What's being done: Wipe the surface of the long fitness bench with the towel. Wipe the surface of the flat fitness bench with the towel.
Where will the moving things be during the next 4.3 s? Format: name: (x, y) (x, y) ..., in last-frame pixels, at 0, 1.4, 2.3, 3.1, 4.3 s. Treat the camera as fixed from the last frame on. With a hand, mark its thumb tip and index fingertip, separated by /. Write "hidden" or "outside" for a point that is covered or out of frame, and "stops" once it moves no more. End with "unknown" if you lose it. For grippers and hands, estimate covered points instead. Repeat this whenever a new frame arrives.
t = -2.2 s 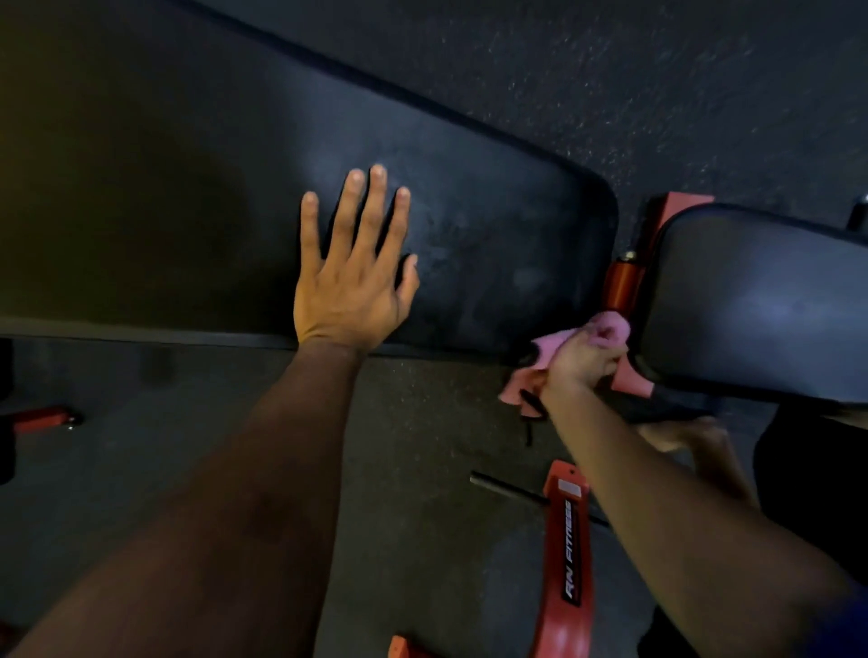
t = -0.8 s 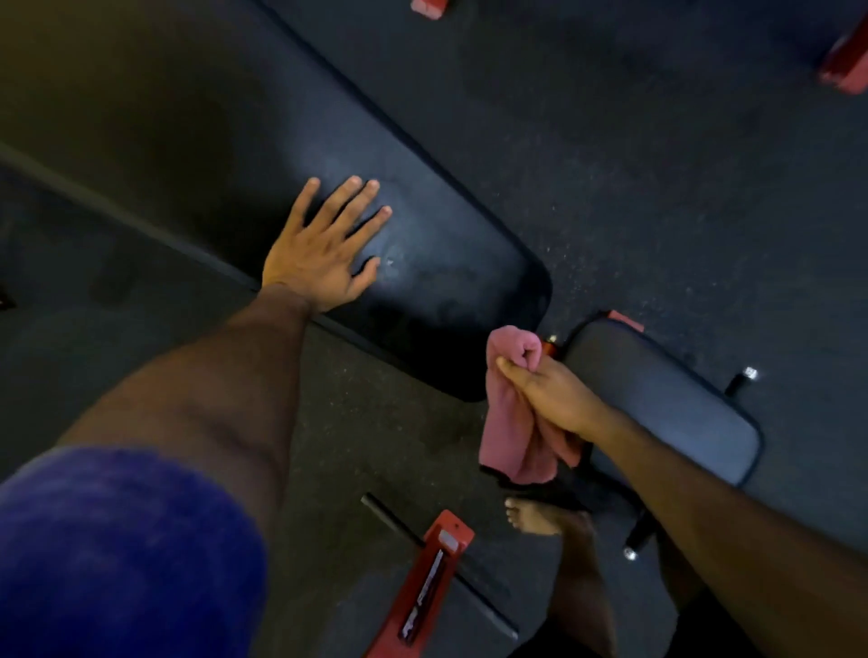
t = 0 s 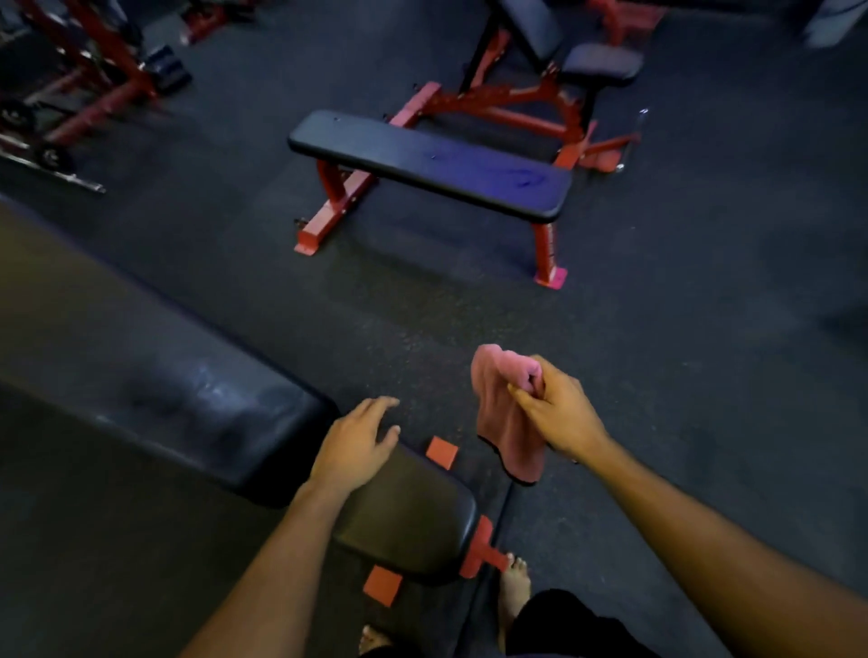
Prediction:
pink towel with black trim: (507, 407) (778, 424) (597, 149) (497, 59) (367, 51)
left hand: (400, 422)/(399, 395) (691, 384)/(678, 353) (563, 175)/(565, 164) (421, 97)/(406, 87) (343, 111)/(322, 110)
right hand: (523, 391)/(518, 377) (806, 386)/(807, 361) (624, 110)/(634, 117) (483, 49)/(486, 48) (367, 46)/(367, 40)

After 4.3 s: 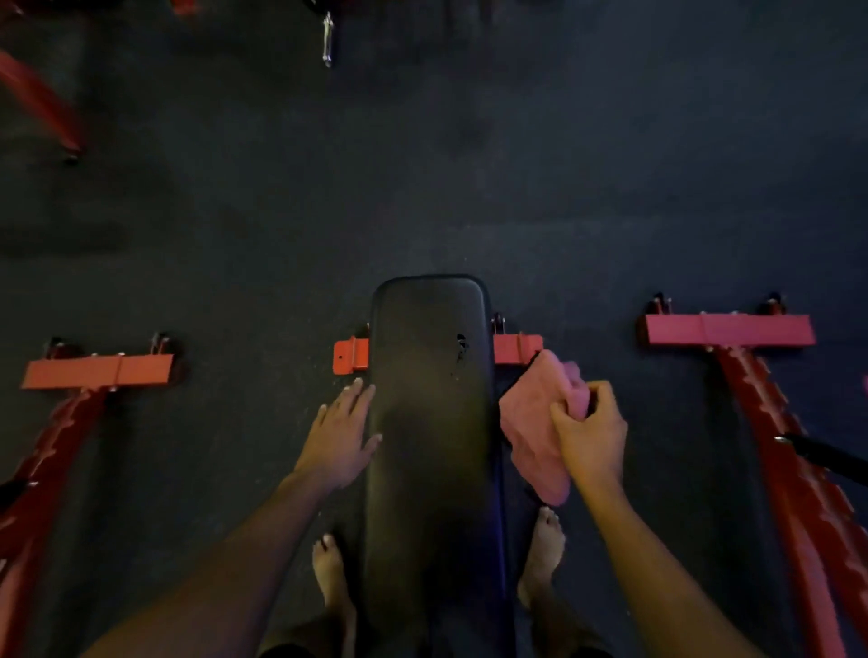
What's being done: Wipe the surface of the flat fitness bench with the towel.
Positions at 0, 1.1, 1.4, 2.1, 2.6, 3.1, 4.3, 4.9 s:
pink towel with black trim: (540, 421) (488, 388) (475, 397) (478, 390) (481, 370) (482, 362) (420, 314) (420, 349)
left hand: (380, 434)/(369, 384) (425, 369)/(420, 342) (411, 364)/(402, 340) (412, 370)/(404, 344) (411, 370)/(403, 344) (410, 383)/(398, 355) (408, 442)/(397, 414) (416, 443)/(404, 416)
right hand: (558, 409)/(571, 405) (483, 375)/(487, 349) (444, 400)/(441, 373) (450, 374)/(450, 353) (460, 353)/(464, 334) (456, 345)/(457, 328) (388, 311)/(388, 295) (392, 351)/(385, 335)

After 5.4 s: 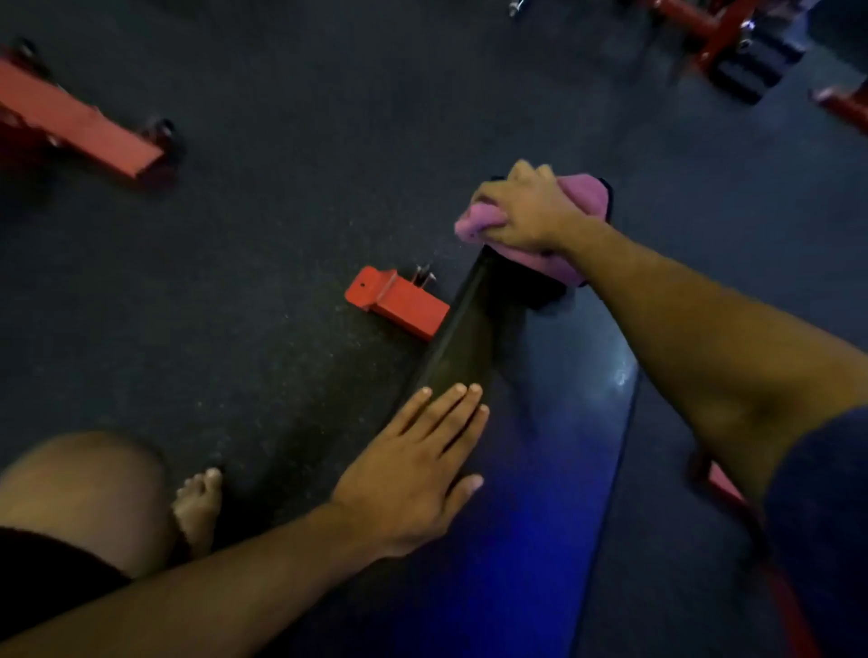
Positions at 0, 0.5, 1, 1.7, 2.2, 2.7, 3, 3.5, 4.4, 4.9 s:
pink towel with black trim: (540, 228) (470, 290) (471, 266) (456, 294) (539, 222) (646, 273) (582, 227) (598, 232) (628, 385) (632, 441)
left hand: (479, 471)/(477, 401) (495, 467)/(499, 386) (489, 463)/(491, 388) (489, 453)/(496, 389) (522, 346)/(519, 298) (522, 352)/(521, 301) (522, 353)/(524, 301) (521, 352)/(526, 300) (544, 361)/(527, 305) (546, 359)/(524, 305)
right hand: (475, 235)/(480, 213) (423, 344)/(424, 333) (433, 311)/(448, 287) (407, 341)/(423, 323) (479, 222)/(487, 216) (629, 247)/(638, 250) (554, 201)/(562, 209) (578, 203)/(575, 204) (651, 342)/(655, 329) (637, 400)/(648, 379)

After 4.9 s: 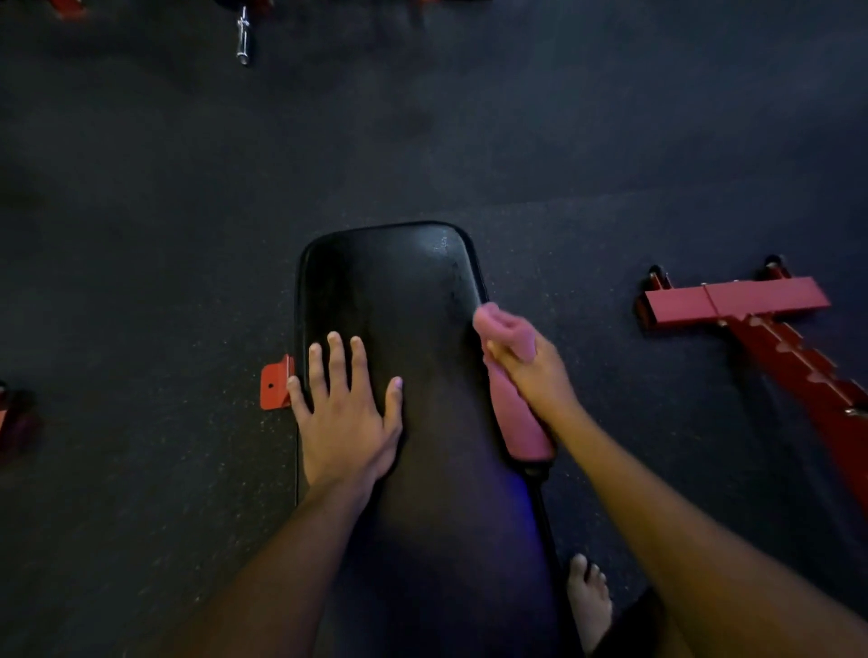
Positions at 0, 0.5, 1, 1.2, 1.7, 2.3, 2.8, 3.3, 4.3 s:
pink towel with black trim: (511, 384) (477, 271) (486, 332) (513, 387) (521, 586) (504, 593) (475, 381) (503, 473) (372, 446)
left hand: (392, 376)/(351, 341) (390, 380)/(349, 342) (390, 377)/(351, 342) (382, 401)/(350, 360) (394, 568)/(365, 494) (387, 561)/(366, 493) (389, 560)/(367, 494) (393, 565)/(369, 493) outside/(378, 601)
right hand: (491, 349)/(491, 324) (459, 240)/(460, 228) (465, 288)/(465, 274) (486, 368)/(478, 319) (464, 571)/(452, 508) (440, 582)/(439, 507) (442, 383)/(431, 353) (468, 471)/(448, 425) (316, 460)/(310, 407)

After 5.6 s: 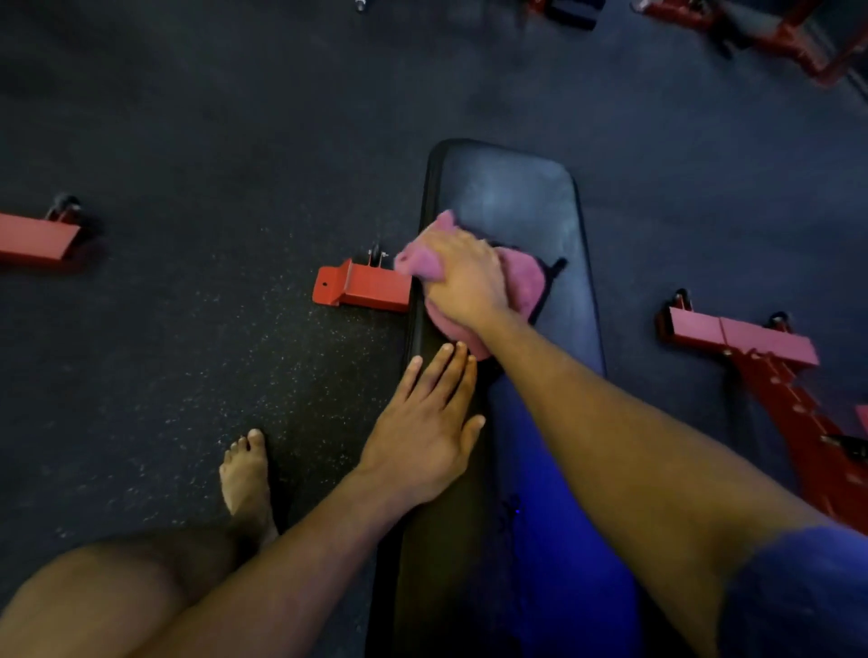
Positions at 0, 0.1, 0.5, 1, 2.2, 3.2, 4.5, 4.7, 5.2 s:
pink towel with black trim: (472, 285) (474, 306) (625, 499) (580, 320) (619, 488) (571, 386) (627, 498) (553, 508) (490, 315)
left hand: (480, 413)/(471, 358) (481, 417)/(472, 366) (533, 431)/(511, 375) (525, 427)/(508, 377) (515, 430)/(499, 382) (464, 491)/(442, 424) (465, 541)/(443, 464) (445, 585)/(422, 520) (460, 574)/(426, 483)
right hand: (423, 282)/(409, 263) (427, 308)/(405, 286) (595, 463)/(610, 398) (578, 300)/(583, 271) (603, 418)/(613, 387) (528, 371)/(536, 329) (597, 483)/(582, 416) (488, 515)/(474, 444) (427, 312)/(425, 282)

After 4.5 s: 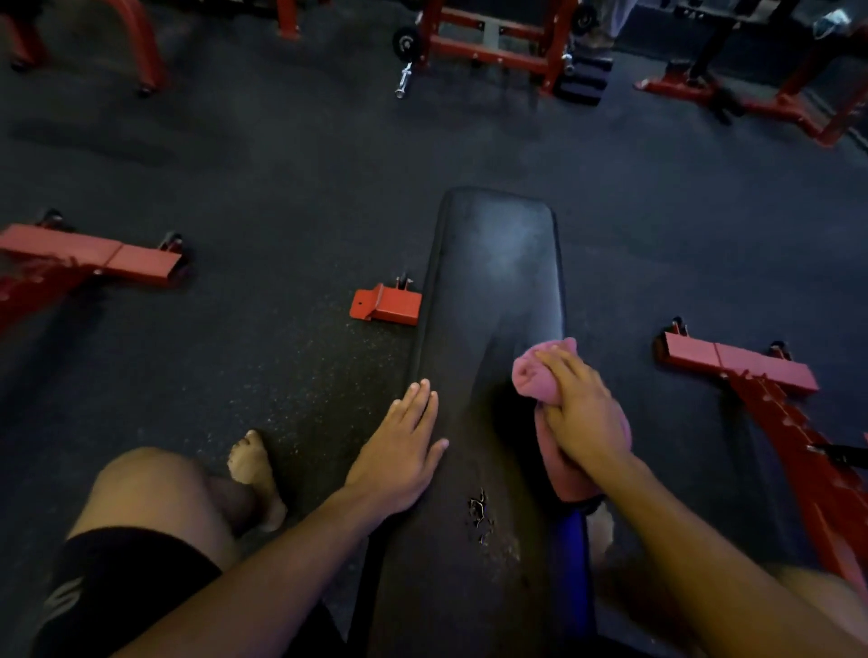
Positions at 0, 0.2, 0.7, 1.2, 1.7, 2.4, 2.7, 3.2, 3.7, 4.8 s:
pink towel with black trim: (567, 418) (513, 423) (478, 301) (492, 320) (495, 374) (439, 286) (403, 362) (404, 349) (417, 302) (564, 449)
left hand: (446, 432)/(435, 385) (432, 464)/(420, 432) (442, 453)/(423, 398) (442, 452)/(425, 391) (429, 436)/(423, 390) (447, 452)/(437, 401) (444, 450)/(443, 408) stops
right hand: (547, 409)/(535, 360) (466, 426)/(460, 381) (432, 297)/(433, 279) (453, 314)/(446, 295) (464, 378)/(448, 343) (407, 305)/(390, 290) (383, 409)/(396, 395) (387, 401)/(403, 382) (387, 355)/(401, 345) (530, 429)/(546, 384)

